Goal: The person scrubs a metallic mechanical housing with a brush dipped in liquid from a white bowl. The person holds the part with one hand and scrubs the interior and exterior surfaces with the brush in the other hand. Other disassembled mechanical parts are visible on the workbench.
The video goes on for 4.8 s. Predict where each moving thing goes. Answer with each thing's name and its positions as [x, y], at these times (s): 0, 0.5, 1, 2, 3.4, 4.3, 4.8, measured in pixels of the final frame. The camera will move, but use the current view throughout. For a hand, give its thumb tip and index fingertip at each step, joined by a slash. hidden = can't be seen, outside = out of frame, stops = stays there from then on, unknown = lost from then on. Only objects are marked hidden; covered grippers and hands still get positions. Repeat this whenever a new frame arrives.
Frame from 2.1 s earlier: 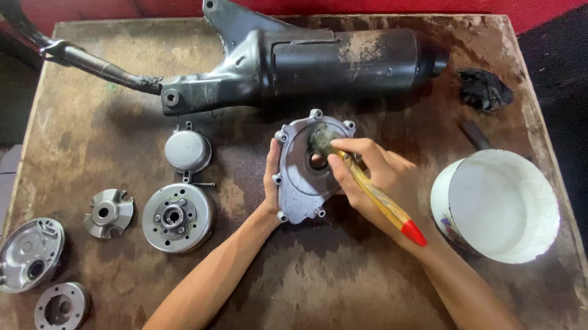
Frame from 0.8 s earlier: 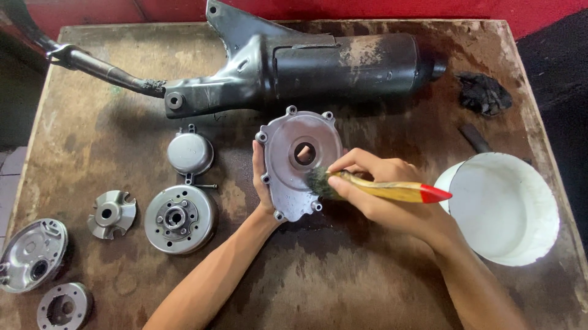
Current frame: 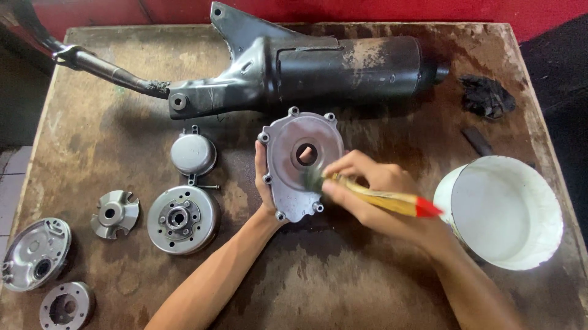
silver metal housing cover: [300, 164] [300, 164] [302, 167] [304, 168] [308, 176] [315, 179] [315, 178]
yellow brush with red tip: [373, 195] [370, 191] [380, 192] [380, 187] [379, 190] [372, 212] [383, 190]
left hand: [255, 144]/[301, 128] [258, 143]/[305, 131] [258, 148]/[306, 135] [263, 149]/[312, 140] [265, 150]/[309, 140] [272, 152]/[319, 144] [278, 152]/[323, 148]
right hand: [330, 186]/[327, 172] [339, 162]/[346, 151] [334, 181]/[331, 175] [343, 158]/[347, 149] [334, 190]/[330, 174] [325, 214]/[319, 200] [340, 168]/[343, 153]

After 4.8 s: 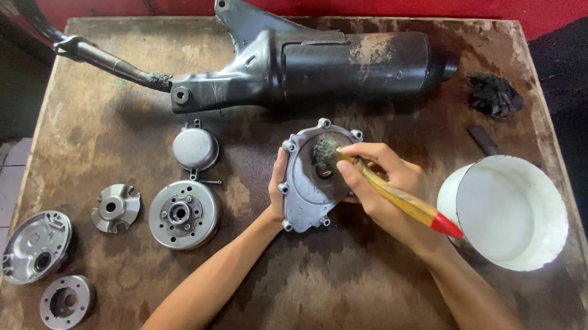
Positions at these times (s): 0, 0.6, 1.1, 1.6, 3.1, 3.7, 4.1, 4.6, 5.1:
silver metal housing cover: [317, 175] [309, 180] [305, 178] [315, 174] [317, 169] [308, 165] [303, 163] stops
yellow brush with red tip: [386, 189] [523, 235] [563, 213] [423, 191] [380, 188] [390, 189] [376, 201] [386, 193] [381, 205]
left hand: [279, 148]/[325, 145] [271, 151]/[309, 143] [267, 149]/[299, 139] [276, 145]/[320, 137] [278, 143]/[319, 137] [264, 142]/[311, 133] [257, 141]/[309, 130] [256, 146]/[306, 130] [255, 146]/[306, 131]
right hand: [343, 166]/[346, 151] [457, 187]/[463, 180] [527, 199]/[527, 200] [360, 170]/[355, 160] [345, 157]/[345, 148] [348, 154]/[350, 149] [336, 175]/[338, 162] [344, 165]/[344, 158] [332, 194]/[330, 184]

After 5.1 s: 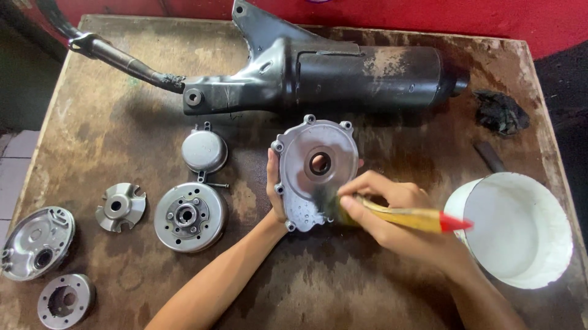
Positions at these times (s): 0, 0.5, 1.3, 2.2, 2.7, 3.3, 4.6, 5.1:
yellow brush with red tip: [395, 215] [394, 207] [398, 211] [391, 207] [400, 205] [404, 201] [399, 205] [396, 210]
right hand: [346, 203]/[343, 192] [359, 175]/[363, 166] [350, 202]/[342, 191] [346, 201]/[344, 194] [364, 171]/[371, 163] [368, 167]/[376, 159] [352, 190]/[353, 185] [353, 187]/[356, 178]

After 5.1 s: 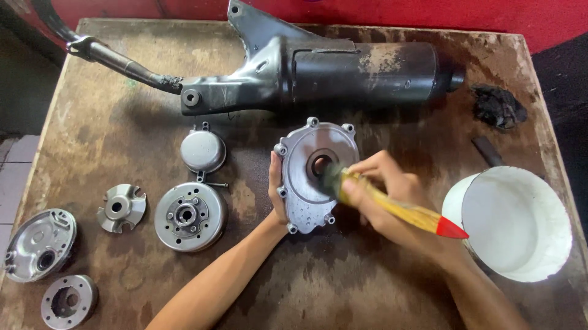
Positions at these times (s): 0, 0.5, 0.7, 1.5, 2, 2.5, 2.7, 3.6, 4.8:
silver metal housing cover: [315, 174] [318, 173] [319, 177] [321, 179] [305, 171] [327, 135] [326, 148] [334, 162] [318, 152]
yellow brush with red tip: [392, 206] [398, 200] [392, 204] [384, 216] [404, 263] [417, 199] [418, 187] [396, 193] [389, 193]
left hand: [270, 150]/[318, 140] [274, 151]/[318, 143] [274, 150]/[323, 141] [280, 147]/[341, 135] [272, 153]/[318, 138] [289, 142]/[311, 131] [282, 141]/[329, 136] [306, 161]/[344, 152] [282, 150]/[311, 136]
right hand: [349, 184]/[352, 175] [361, 163]/[370, 153] [347, 187]/[347, 178] [337, 205]/[336, 195] [344, 243]/[342, 228] [382, 157]/[393, 144] [383, 151]/[390, 142] [362, 164]/[371, 153] [359, 175]/[362, 163]

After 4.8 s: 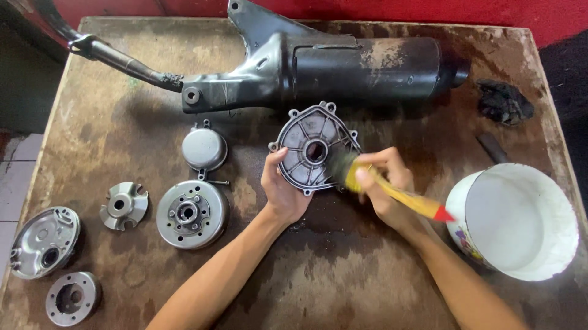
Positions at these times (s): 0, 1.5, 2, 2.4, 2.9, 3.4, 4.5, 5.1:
yellow brush with red tip: [390, 191] [395, 187] [391, 189] [387, 196] [385, 187] [377, 199] stops
right hand: [360, 172]/[363, 161] [377, 165]/[383, 154] [369, 169]/[375, 158] [362, 175]/[366, 169] [369, 168]/[377, 154] [350, 182]/[348, 179] [350, 182]/[354, 173] [356, 181]/[362, 168]

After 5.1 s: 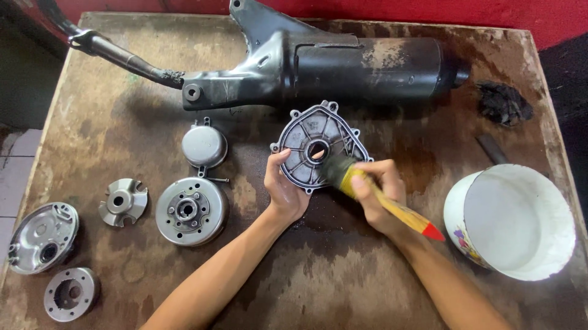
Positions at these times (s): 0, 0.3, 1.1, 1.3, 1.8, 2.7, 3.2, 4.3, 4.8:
yellow brush with red tip: [381, 199] [386, 190] [380, 202] [386, 190] [388, 185] [388, 187] [385, 193] [380, 197] [388, 185]
right hand: [357, 179]/[363, 166] [364, 173]/[371, 162] [355, 179]/[360, 169] [366, 167]/[374, 155] [373, 164]/[381, 152] [368, 169]/[373, 158] [362, 173]/[365, 162] [355, 178]/[359, 169] [372, 163]/[379, 152]

